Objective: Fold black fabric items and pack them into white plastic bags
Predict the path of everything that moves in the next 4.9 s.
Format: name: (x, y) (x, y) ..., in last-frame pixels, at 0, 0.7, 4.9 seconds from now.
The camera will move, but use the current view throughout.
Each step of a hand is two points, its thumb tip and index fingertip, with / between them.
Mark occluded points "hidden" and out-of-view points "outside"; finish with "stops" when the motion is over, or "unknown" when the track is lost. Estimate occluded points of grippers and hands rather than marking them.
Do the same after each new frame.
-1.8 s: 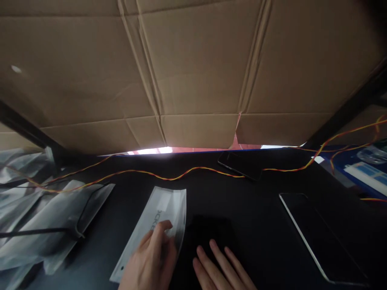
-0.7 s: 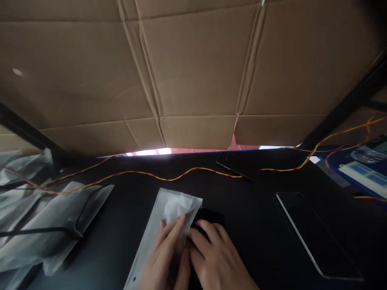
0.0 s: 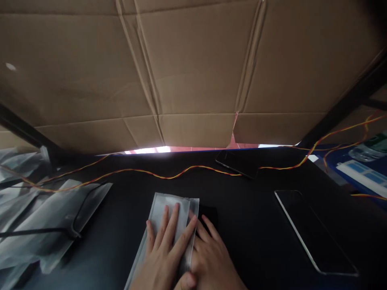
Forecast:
frosted white ROCKBROS plastic bag: (166, 240) (174, 238) hidden
left hand: (196, 273)/(195, 222) (192, 287)/(193, 221) unknown
right hand: (178, 256)/(170, 239) (156, 260)/(154, 229) unknown

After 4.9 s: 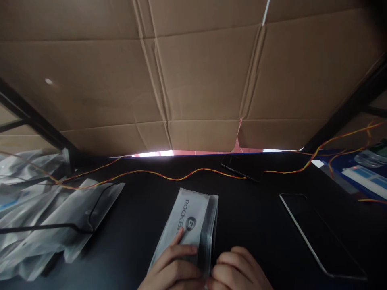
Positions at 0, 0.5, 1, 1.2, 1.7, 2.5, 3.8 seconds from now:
frosted white ROCKBROS plastic bag: hidden (190, 243) (194, 235) (193, 221) (120, 221) (117, 223) (198, 242)

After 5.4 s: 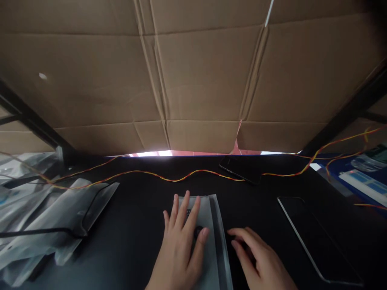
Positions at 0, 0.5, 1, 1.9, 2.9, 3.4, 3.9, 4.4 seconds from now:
frosted white ROCKBROS plastic bag: (200, 242) (192, 237) (118, 231) (114, 228) stops
black fabric item: hidden hidden (240, 223) (238, 235) (214, 241) (204, 238) (203, 236) (206, 236)
left hand: (197, 229)/(200, 201) (194, 246)/(199, 217) (112, 241)/(128, 217) (199, 256)/(211, 243) (170, 237)/(184, 217) (167, 232)/(172, 206) (170, 201)/(174, 196) (181, 248)/(186, 209)
right hand: (231, 245)/(224, 240) (214, 229)/(209, 223) (253, 223)/(255, 207) (268, 228)/(273, 213) (234, 217)/(228, 199) (235, 256)/(228, 212) (238, 246)/(229, 213) (227, 250)/(226, 213)

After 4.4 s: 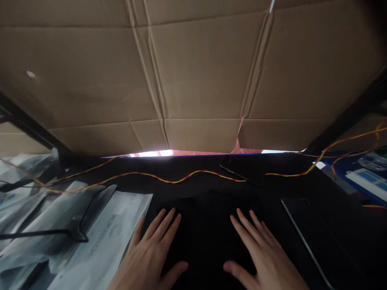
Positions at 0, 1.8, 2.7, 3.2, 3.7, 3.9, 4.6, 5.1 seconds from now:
black fabric item: (206, 240) (212, 246) (207, 245) (211, 248) (209, 248) (215, 245) (226, 243) (202, 245)
left hand: (180, 253)/(184, 213) (157, 260)/(182, 247) (164, 260)/(169, 260) (169, 263)/(172, 262) unknown
right hand: (228, 255)/(227, 216) (243, 254)/(236, 249) (242, 238)/(241, 237) (247, 241)/(243, 242) (247, 241)/(241, 241) (252, 240)/(247, 233) (267, 235)/(267, 232) (206, 251)/(197, 228)

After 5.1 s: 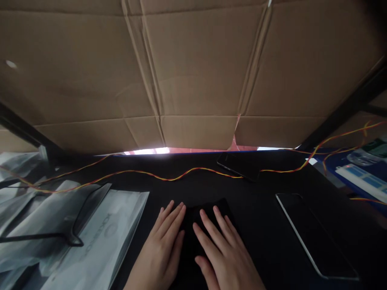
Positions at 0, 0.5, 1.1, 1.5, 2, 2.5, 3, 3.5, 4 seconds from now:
frosted white ROCKBROS plastic bag: (103, 236) (103, 236) (103, 236) (103, 236) (126, 240) (164, 236) (164, 230) (163, 232) (170, 241)
black fabric item: (200, 242) (210, 242) (203, 238) (198, 237) (225, 240) (230, 246) (209, 245) (204, 245) (205, 241)
left hand: (178, 232)/(188, 207) (177, 234)/(187, 211) (183, 238)/(192, 211) (182, 244)/(192, 216) (149, 242)/(152, 226) (181, 240)/(194, 228) (178, 233)/(185, 234) (179, 233)/(193, 232) (188, 233)/(191, 225)
right hand: (204, 248)/(195, 225) (234, 226)/(240, 209) (218, 237)/(216, 225) (205, 244)/(196, 216) (209, 277)/(211, 232) (229, 260)/(212, 231) (219, 254)/(202, 231) (215, 254)/(199, 225) (195, 241)/(188, 231)

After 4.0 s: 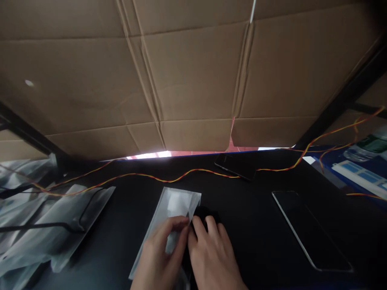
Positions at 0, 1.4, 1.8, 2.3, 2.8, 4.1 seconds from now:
frosted white ROCKBROS plastic bag: (167, 234) (175, 240) (170, 237) (174, 237) (170, 238) (183, 237)
left hand: (185, 229)/(188, 222) outside/(194, 219) outside/(187, 212) (195, 289)/(192, 220) (193, 282)/(195, 230) (194, 285)/(194, 289)
right hand: (193, 238)/(187, 229) (180, 269)/(174, 267) (201, 249)/(184, 244) (210, 239)/(195, 227) (215, 231)/(203, 221) (216, 245)/(207, 210)

